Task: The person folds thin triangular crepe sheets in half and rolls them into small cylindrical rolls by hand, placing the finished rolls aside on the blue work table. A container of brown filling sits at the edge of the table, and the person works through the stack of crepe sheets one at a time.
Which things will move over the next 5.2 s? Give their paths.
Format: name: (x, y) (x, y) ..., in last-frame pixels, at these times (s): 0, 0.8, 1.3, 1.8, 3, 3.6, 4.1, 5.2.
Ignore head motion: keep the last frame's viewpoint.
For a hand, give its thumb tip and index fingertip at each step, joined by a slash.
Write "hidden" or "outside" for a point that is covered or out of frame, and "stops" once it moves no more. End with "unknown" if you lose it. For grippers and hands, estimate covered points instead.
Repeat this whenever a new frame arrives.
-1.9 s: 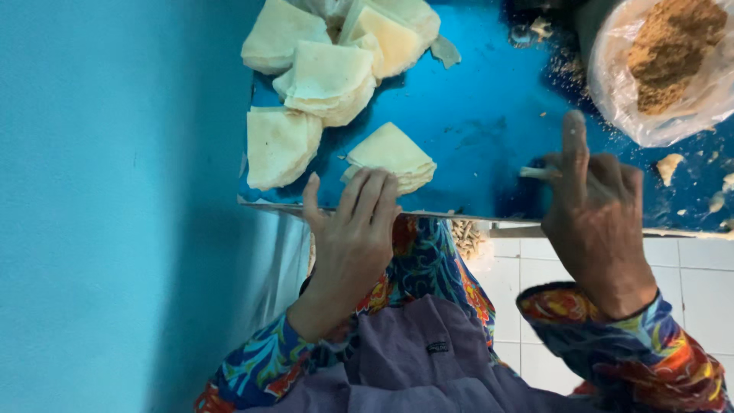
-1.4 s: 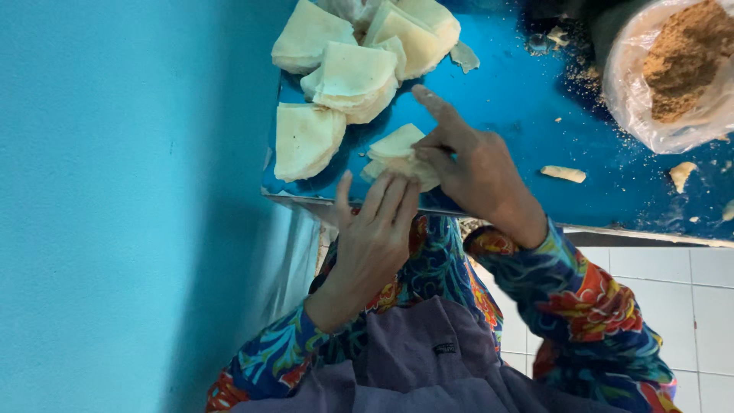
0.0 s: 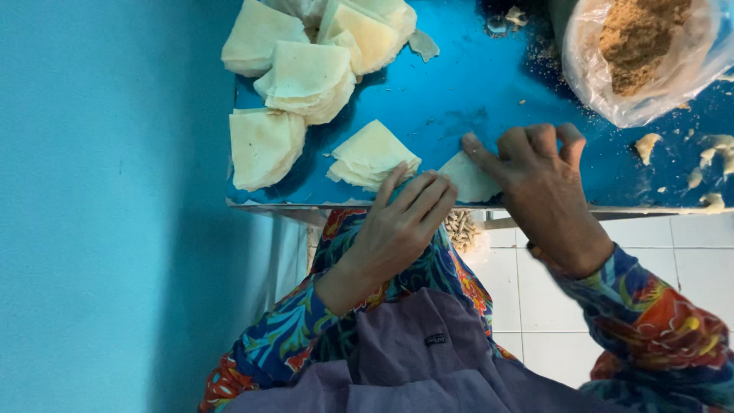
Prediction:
thin crepe wrapper with filling: (468, 177) (469, 178) (469, 178) (469, 178) (465, 171) (467, 169) (470, 171) (466, 161)
left hand: (438, 211)/(452, 187) (441, 206)/(446, 186) (445, 194)/(433, 174) (429, 188)/(427, 179) (448, 205)/(462, 187) (451, 180)/(457, 173) (455, 174)/(462, 170) (440, 174)/(440, 176)
right hand: (499, 176)/(469, 143) (620, 38)/(635, 2) (641, 40)/(679, 6) (477, 193)/(465, 171) (481, 180)/(486, 140) (481, 180)/(487, 114) (484, 189)/(491, 122) (485, 176)/(482, 117)

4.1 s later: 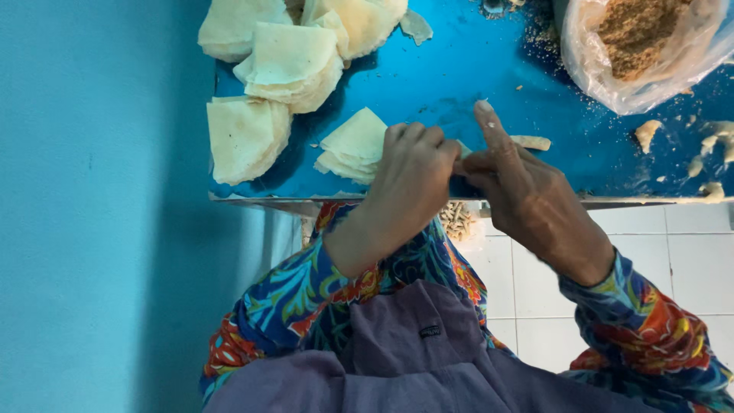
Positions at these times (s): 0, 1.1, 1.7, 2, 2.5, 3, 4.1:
small rolled crepe: (529, 142) (529, 142) (531, 138) (532, 137) (533, 134) (491, 242) hidden
thin crepe wrapper with filling: (461, 158) (457, 148) (452, 135) (459, 133) (528, 127) (491, 236) hidden
small stack of triangular crepe sheets: (358, 147) (358, 147) (358, 147) (358, 147) (370, 145) (380, 143) (529, 109)
left hand: (447, 162)/(454, 157) (431, 162)/(432, 164) (447, 157)/(428, 106) (386, 156)/(367, 111) (362, 151)/(353, 142) (372, 161)/(335, 124) (366, 140)/(351, 102)
right hand: (476, 176)/(482, 108) (477, 163)/(474, 102) (497, 153)/(470, 89) (477, 132)/(490, 56) (531, 139)/(561, 88) (494, 250)/(501, 222) (523, 108)/(537, 39)

